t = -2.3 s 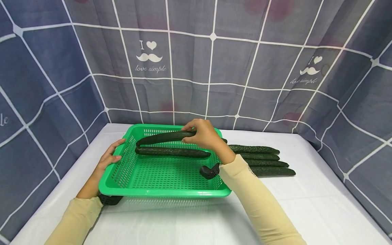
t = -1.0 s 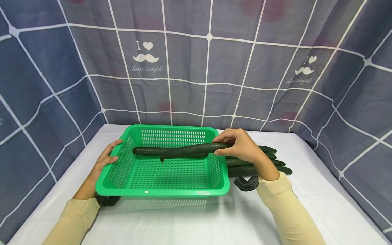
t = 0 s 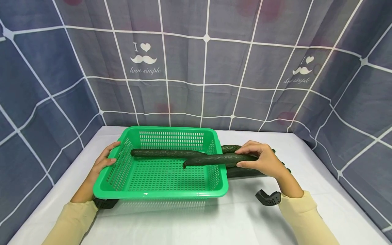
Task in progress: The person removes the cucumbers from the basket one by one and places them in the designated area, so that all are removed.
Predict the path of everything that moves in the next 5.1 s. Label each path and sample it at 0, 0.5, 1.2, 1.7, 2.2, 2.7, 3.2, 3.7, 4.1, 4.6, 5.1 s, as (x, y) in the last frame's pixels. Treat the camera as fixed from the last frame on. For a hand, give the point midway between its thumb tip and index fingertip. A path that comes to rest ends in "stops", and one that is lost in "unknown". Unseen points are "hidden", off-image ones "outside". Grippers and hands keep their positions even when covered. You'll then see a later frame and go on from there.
dark green cucumber with a curled stem: (221, 159) (234, 162) (248, 164) (256, 164) (260, 164) (261, 169) (259, 174) (260, 176) stops
right hand: (236, 161) (247, 164) (262, 167) (267, 166) (273, 167) (274, 172) (265, 177) (261, 179) (260, 180) (259, 181) (258, 172)

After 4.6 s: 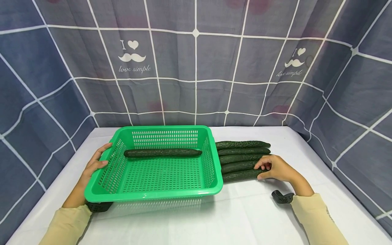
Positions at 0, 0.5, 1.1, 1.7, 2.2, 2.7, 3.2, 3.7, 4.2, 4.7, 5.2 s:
right hand: (255, 176) (254, 167) (246, 165) (233, 160) (223, 157) (209, 153) (194, 146) (180, 144) (173, 146) (170, 146) (165, 151)

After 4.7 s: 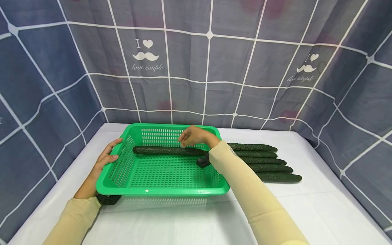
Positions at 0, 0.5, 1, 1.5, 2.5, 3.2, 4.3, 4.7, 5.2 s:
straight dark green cucumber: (170, 150) (170, 150) (170, 150) (169, 148) (168, 138) (178, 138) (215, 158) (226, 161) (238, 164)
right hand: (177, 145) (172, 150) (171, 152) (171, 150) (176, 138) (192, 139) (231, 158) (241, 163) (252, 167)

